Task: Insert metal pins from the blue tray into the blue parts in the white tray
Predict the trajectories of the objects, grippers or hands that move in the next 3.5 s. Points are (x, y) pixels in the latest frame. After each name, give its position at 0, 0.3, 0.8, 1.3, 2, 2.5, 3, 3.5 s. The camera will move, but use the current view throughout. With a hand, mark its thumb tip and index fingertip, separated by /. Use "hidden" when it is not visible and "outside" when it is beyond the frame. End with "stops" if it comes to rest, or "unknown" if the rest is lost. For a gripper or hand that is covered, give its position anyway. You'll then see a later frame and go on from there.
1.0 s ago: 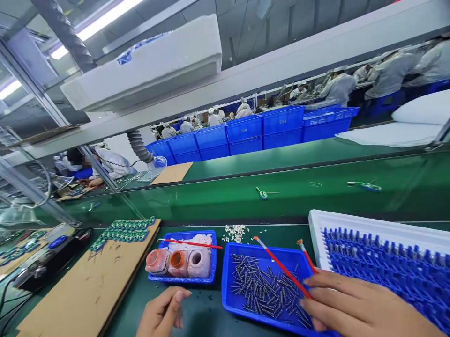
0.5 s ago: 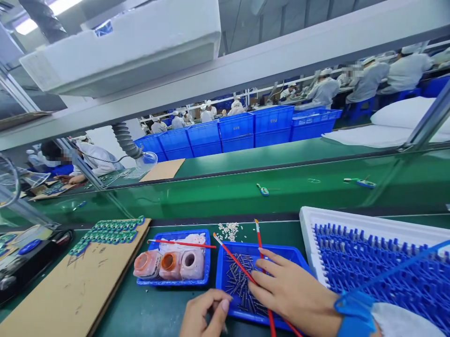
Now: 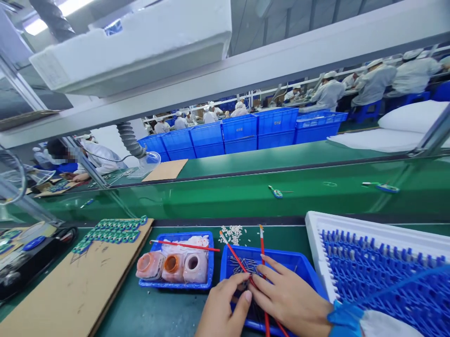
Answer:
red paintbrush with pale tip: (255, 284) (248, 280) (250, 293) (257, 306) stops
red paintbrush with brown bristles: (265, 286) (257, 275) (260, 289) (267, 305) stops
left hand: (247, 291)/(250, 276) (247, 282)/(254, 276) (244, 272)/(254, 271) (250, 267)/(254, 267) (253, 273)/(255, 273) (265, 238)/(282, 246) (281, 236)/(284, 244) (291, 252)/(295, 257)
right hand: (260, 289)/(251, 288) (265, 300)/(246, 301) (255, 295)/(248, 297) (286, 281)/(268, 276) (280, 284)/(278, 284) (291, 267)/(281, 268) (284, 263)/(270, 259) (294, 266)/(294, 263)

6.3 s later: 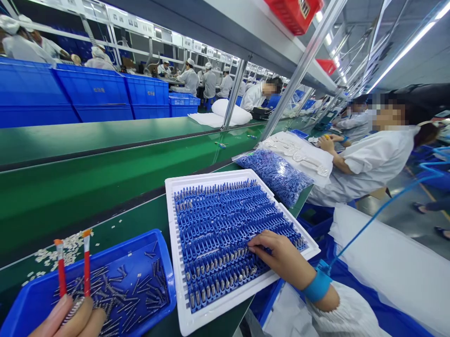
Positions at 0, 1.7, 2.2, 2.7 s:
right hand: (254, 245)/(249, 249) (268, 259)/(259, 265) (265, 260)/(257, 266) (266, 261)/(261, 270)

